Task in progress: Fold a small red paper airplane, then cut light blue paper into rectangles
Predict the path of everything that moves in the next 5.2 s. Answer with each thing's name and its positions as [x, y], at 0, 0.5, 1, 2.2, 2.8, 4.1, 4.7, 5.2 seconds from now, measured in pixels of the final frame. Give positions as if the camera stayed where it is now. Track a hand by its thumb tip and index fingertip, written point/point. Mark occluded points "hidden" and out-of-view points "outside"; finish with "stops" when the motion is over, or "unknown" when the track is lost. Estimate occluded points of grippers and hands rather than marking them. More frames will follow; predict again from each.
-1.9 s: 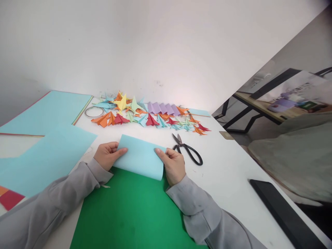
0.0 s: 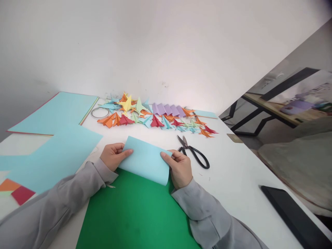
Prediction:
folded light blue paper: [146, 160] [145, 160] [145, 160] [145, 160] [145, 159] [148, 175] [147, 185] [148, 177]
left hand: [134, 150]/[131, 153] [135, 151]/[128, 155] [135, 150]/[131, 151] [134, 150]/[131, 152] [134, 150]/[129, 153] [138, 159]/[136, 159] [139, 163]/[136, 165] [138, 155]/[136, 156]
right hand: [161, 153]/[162, 154] [161, 152]/[162, 154] [162, 151]/[162, 154] [160, 153]/[162, 154] [161, 152]/[164, 157] [159, 167]/[160, 167] [147, 166]/[157, 171] [147, 158]/[157, 164]

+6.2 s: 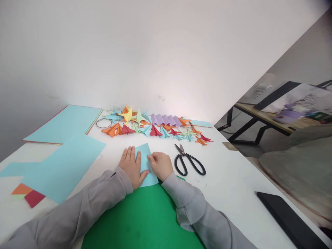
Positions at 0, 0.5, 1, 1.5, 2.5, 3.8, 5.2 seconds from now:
folded light blue paper: [144, 165] [143, 166] [143, 165] [144, 165] [146, 181] [150, 178] [147, 176]
left hand: [148, 169]/[140, 151] [146, 170]/[132, 150] [142, 170]/[133, 158] [146, 185]/[141, 181] [142, 174]/[136, 161] [154, 209]/[149, 201] [140, 167]/[140, 159]
right hand: [149, 156]/[151, 165] [150, 156]/[152, 164] [151, 156]/[153, 164] [152, 156]/[155, 164] [154, 169]/[158, 179] [158, 165]/[160, 172] [157, 167]/[160, 174]

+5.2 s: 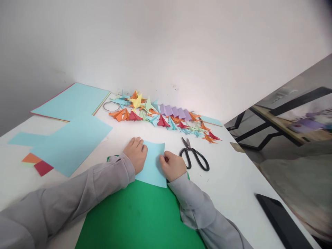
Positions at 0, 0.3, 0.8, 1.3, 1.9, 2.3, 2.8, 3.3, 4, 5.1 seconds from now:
folded light blue paper: [150, 163] [153, 163] [153, 161] [151, 157] [151, 166] [150, 163] [150, 166] [150, 161] [151, 161] [156, 173]
left hand: [145, 154]/[144, 146] [147, 165]/[144, 162] [151, 188]/[149, 182] [153, 192]/[150, 184] [154, 195]/[151, 185] [153, 194]/[150, 184] [155, 193]/[151, 185] [154, 195]/[151, 189] [155, 193]/[151, 188] [151, 164]/[157, 144]
right hand: [162, 156]/[163, 163] [163, 155]/[164, 163] [165, 150]/[167, 152] [139, 166]/[137, 157] [138, 147]/[140, 142] [143, 155]/[144, 147] [138, 149]/[141, 145] [142, 160]/[139, 151] [144, 156]/[139, 148] [162, 155]/[166, 146]

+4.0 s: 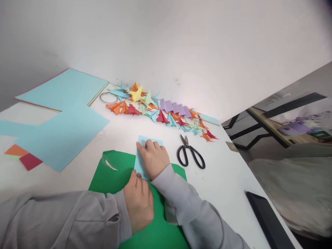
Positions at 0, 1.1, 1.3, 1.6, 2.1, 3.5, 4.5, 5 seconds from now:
folded light blue paper: [148, 158] [153, 169] [161, 143] [147, 135] [140, 129] [137, 129] [139, 133] [139, 133]
black-handled scissors: [189, 151] [189, 151] [189, 151] [189, 151] [184, 148] [174, 168] [169, 171] [169, 168]
left hand: [152, 190]/[147, 185] [148, 161]/[156, 140] [148, 140]/[144, 129] [152, 140]/[147, 129] [144, 131]/[139, 124] [138, 125]/[136, 121] [145, 135]/[141, 126] [146, 136]/[142, 128]
right hand: [141, 152]/[137, 143] [161, 152]/[164, 143] [178, 143]/[179, 145] [177, 145]/[177, 148] [182, 149]/[190, 143] [194, 152]/[164, 154] [177, 159]/[147, 161] [186, 155]/[152, 152]

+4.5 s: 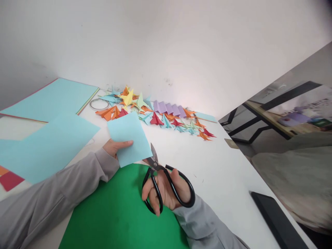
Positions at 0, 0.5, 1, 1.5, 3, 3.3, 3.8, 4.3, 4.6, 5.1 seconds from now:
left hand: [135, 141]/[133, 131] [137, 142]/[133, 133] [138, 143]/[134, 135] [139, 143]/[135, 136] [138, 143]/[132, 136] [138, 142]/[132, 136] [139, 144]/[134, 137] [138, 144]/[134, 137] [139, 146]/[135, 138] [140, 146]/[135, 139]
right hand: [169, 165]/[138, 169] [177, 160]/[143, 159] [180, 158]/[144, 156] [178, 157]/[148, 147] [182, 153]/[150, 145] [182, 153]/[150, 145] [180, 154]/[149, 148] [183, 153]/[149, 147] [180, 153]/[147, 151] [182, 153]/[150, 148]

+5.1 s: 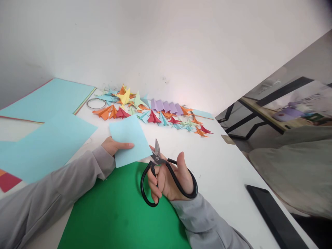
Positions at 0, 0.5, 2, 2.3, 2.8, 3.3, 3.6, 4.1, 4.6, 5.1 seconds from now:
folded light blue paper: [130, 141] [130, 144] [130, 143] [131, 145] [132, 149] [133, 150] [132, 148] [134, 151] [135, 151] [135, 154]
left hand: [137, 144]/[132, 138] [137, 148]/[135, 139] [137, 148]/[135, 141] [137, 151]/[138, 142] [132, 139]/[138, 141] [136, 143]/[137, 140] [135, 143]/[135, 140] [137, 145]/[138, 142] [137, 144]/[137, 141] [138, 148]/[138, 144]
right hand: [178, 150]/[147, 145] [174, 150]/[145, 148] [178, 150]/[148, 144] [174, 150]/[147, 146] [175, 150]/[146, 150] [177, 148]/[147, 153] [180, 149]/[165, 183] [178, 147]/[156, 167] [178, 149]/[150, 155] [178, 149]/[148, 152]

